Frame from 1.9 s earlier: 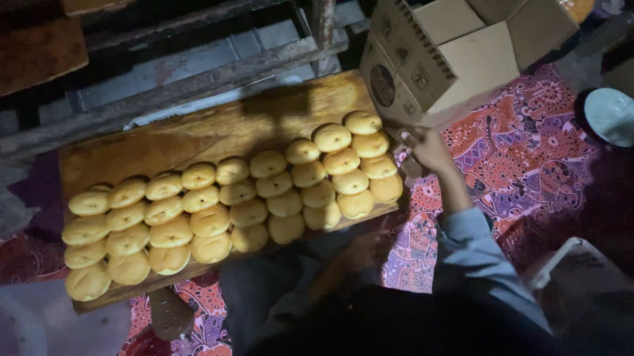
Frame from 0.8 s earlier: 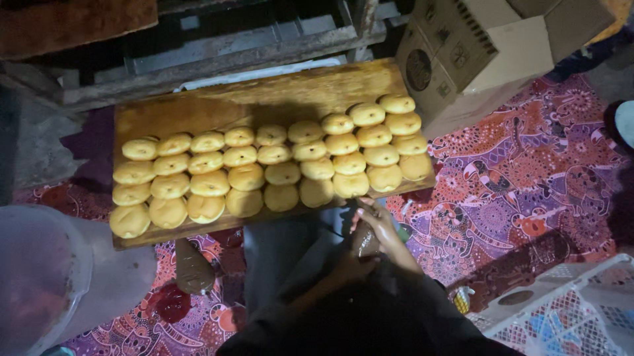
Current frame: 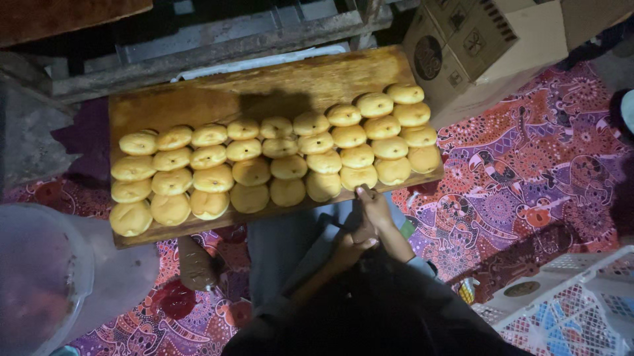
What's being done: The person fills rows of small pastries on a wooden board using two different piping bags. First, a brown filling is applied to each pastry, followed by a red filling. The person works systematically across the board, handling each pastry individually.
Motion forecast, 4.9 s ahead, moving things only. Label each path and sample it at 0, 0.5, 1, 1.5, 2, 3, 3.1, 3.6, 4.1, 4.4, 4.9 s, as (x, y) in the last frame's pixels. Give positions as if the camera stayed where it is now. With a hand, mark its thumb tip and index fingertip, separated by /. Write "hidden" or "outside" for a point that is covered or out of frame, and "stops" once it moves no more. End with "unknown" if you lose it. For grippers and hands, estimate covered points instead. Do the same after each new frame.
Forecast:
piping bag with brown filling: (357, 222) (358, 222) (365, 218) (377, 207) (370, 201) (378, 191) (383, 188) (378, 176) (386, 181) (389, 188) (382, 168)
left hand: (373, 241)/(372, 235) (371, 240)/(365, 222) (374, 230)/(371, 220) (386, 228)/(382, 216) (380, 216)/(378, 209) (391, 204)/(386, 192) (395, 209)/(386, 190) (386, 195)/(382, 189) (384, 191)/(383, 187) (386, 190)/(384, 178) (387, 183)/(383, 172)
right hand: (359, 189)/(355, 196) (365, 187)/(361, 195) (364, 198)/(364, 191) (365, 176)/(367, 170) (361, 159)/(365, 163) (364, 159)/(365, 156) (361, 152)/(364, 151) (350, 146)/(360, 145) (355, 144)/(361, 146) (368, 160)/(363, 154) (354, 137)/(358, 136)

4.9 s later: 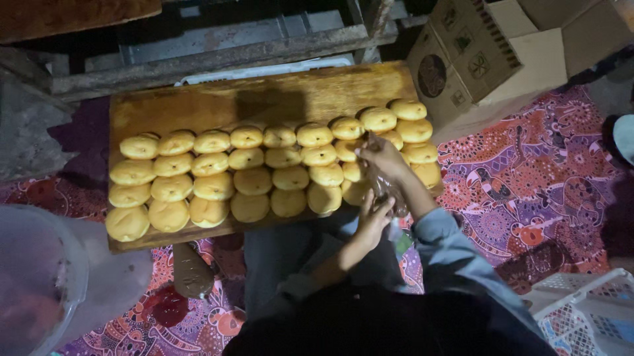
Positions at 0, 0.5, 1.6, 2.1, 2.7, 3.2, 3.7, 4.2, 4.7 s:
piping bag with brown filling: (384, 186) (382, 171) (379, 232) (327, 251) (301, 259) (298, 254) (305, 255) (318, 245) (324, 231)
left hand: (389, 202)/(385, 190) (391, 195)/(382, 179) (380, 231)/(393, 235) (331, 256)/(333, 254) (307, 266)/(306, 250) (294, 258)/(303, 264) (306, 260)/(307, 265) (325, 255)/(323, 244) (317, 233)/(330, 228)
right hand: (357, 153)/(361, 151) (349, 143)/(357, 141) (361, 198)/(358, 194) (312, 232)/(315, 213) (285, 238)/(289, 238) (282, 221)/(285, 223) (294, 232)/(294, 233) (297, 217)/(297, 216) (297, 198)/(306, 199)

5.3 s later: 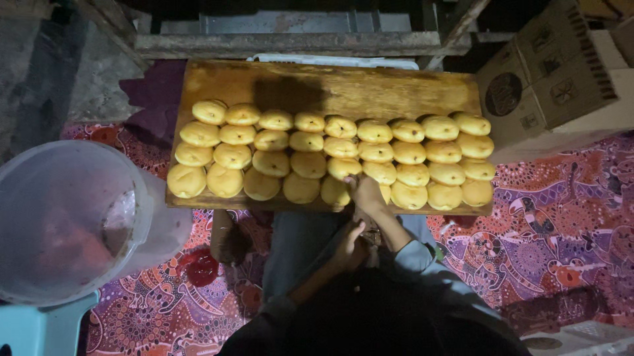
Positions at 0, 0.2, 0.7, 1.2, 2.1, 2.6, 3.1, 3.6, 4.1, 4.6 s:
piping bag with brown filling: (366, 222) (366, 223) (365, 226) (377, 204) (380, 194) (381, 197) (373, 203) (380, 184) (378, 170) (368, 173)
left hand: (363, 224)/(372, 219) (361, 221)/(371, 218) (359, 231)/(363, 219) (383, 233)/(372, 205) (380, 213)/(380, 199) (365, 203)/(376, 201) (374, 209)/(378, 213) (389, 207)/(379, 184) (387, 199)/(383, 186) (382, 197)/(382, 191)
right hand: (347, 179)/(354, 182) (349, 179)/(351, 180) (358, 204)/(357, 195) (353, 168)/(356, 170) (343, 156)/(359, 165) (363, 156)/(363, 167) (358, 190)/(357, 181) (353, 155)/(354, 147) (349, 141)/(359, 146) (344, 136)/(349, 138)

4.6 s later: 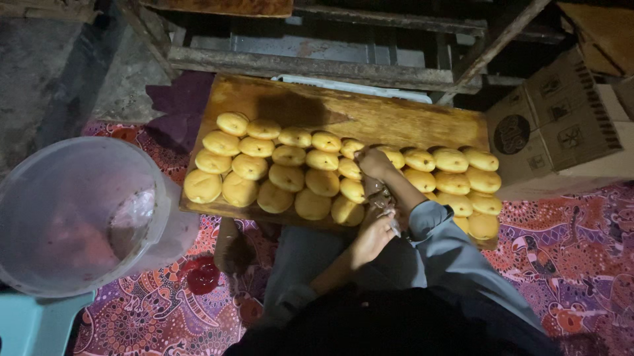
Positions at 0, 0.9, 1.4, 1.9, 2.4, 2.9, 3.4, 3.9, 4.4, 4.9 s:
piping bag with brown filling: (376, 193) (368, 230) (299, 239) (276, 245) (274, 243) (274, 245) (278, 247) (293, 234) (303, 228) (299, 223)
left hand: (388, 217)/(389, 211) (380, 241)/(381, 255) (313, 262)/(308, 245) (297, 266)/(292, 244) (288, 263)/(292, 257) (284, 260)/(285, 255) (293, 269)/(286, 245) (315, 260)/(307, 247) (320, 244)/(317, 249) (313, 234)/(312, 239)
right hand: (355, 154)/(360, 157) (361, 212)/(357, 205) (287, 226)/(290, 224) (258, 229)/(266, 234) (265, 210)/(264, 229) (271, 207)/(270, 220) (267, 238)/(270, 231) (274, 213)/(281, 211) (284, 192)/(285, 200) (291, 184)/(292, 192)

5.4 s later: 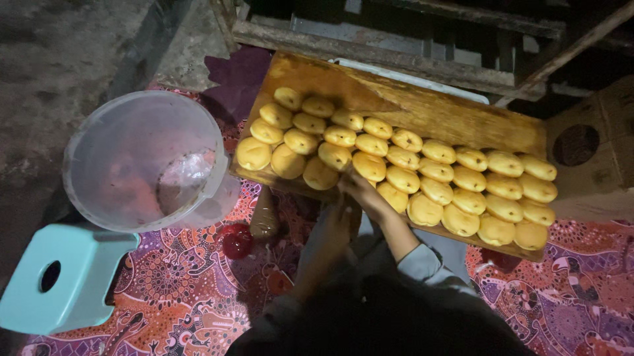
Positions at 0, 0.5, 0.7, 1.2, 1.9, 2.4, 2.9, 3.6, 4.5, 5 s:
piping bag with brown filling: (351, 201) (360, 188) (367, 195) (365, 189) (365, 186) (371, 190) (367, 178) (381, 167) (371, 162) (372, 167)
left hand: (353, 216)/(352, 211) (363, 214)/(364, 199) (376, 220)/(367, 196) (373, 210)/(358, 187) (367, 202)/(368, 193) (372, 197)/(383, 200) (376, 195)/(376, 206) (384, 213)/(381, 203) (330, 184)/(333, 178) (324, 181)/(327, 176)
right hand: (341, 183)/(339, 177) (346, 165)/(348, 161) (345, 154)/(348, 158) (339, 144)/(347, 147) (339, 145)/(345, 145) (360, 161)/(357, 162) (357, 187)/(357, 165) (352, 138)/(357, 133) (350, 124)/(357, 127) (354, 130)/(359, 137)

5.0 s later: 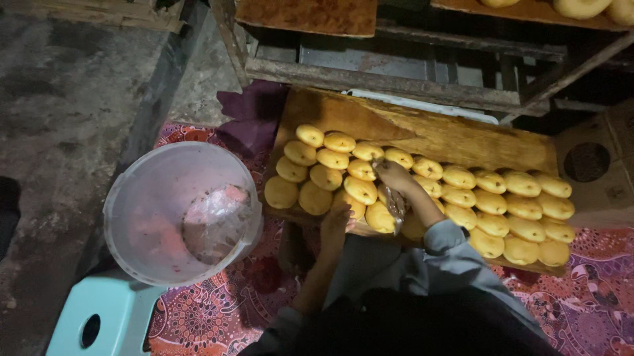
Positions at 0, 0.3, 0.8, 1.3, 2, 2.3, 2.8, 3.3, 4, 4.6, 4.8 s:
piping bag with brown filling: (392, 198) (370, 220) (323, 225) (291, 245) (278, 243) (278, 241) (279, 241) (283, 241) (301, 229) (295, 226) (296, 225)
left hand: (345, 215)/(348, 209) (362, 222)/(363, 215) (342, 247)/(340, 243) (319, 256)/(314, 258) (285, 256)/(281, 240) (282, 252)/(284, 242) (284, 255)/(288, 249) (301, 266)/(304, 257) (310, 255)/(302, 240) (306, 255)/(303, 239) (306, 252)/(305, 245)
right hand: (373, 164)/(377, 168) (367, 189)/(362, 198) (311, 224)/(309, 218) (273, 234)/(279, 231) (268, 218)/(270, 220) (269, 211)/(271, 212) (271, 213)/(274, 228) (279, 217)/(286, 233) (290, 189)/(296, 187) (287, 178)/(291, 188) (289, 177)/(292, 186)

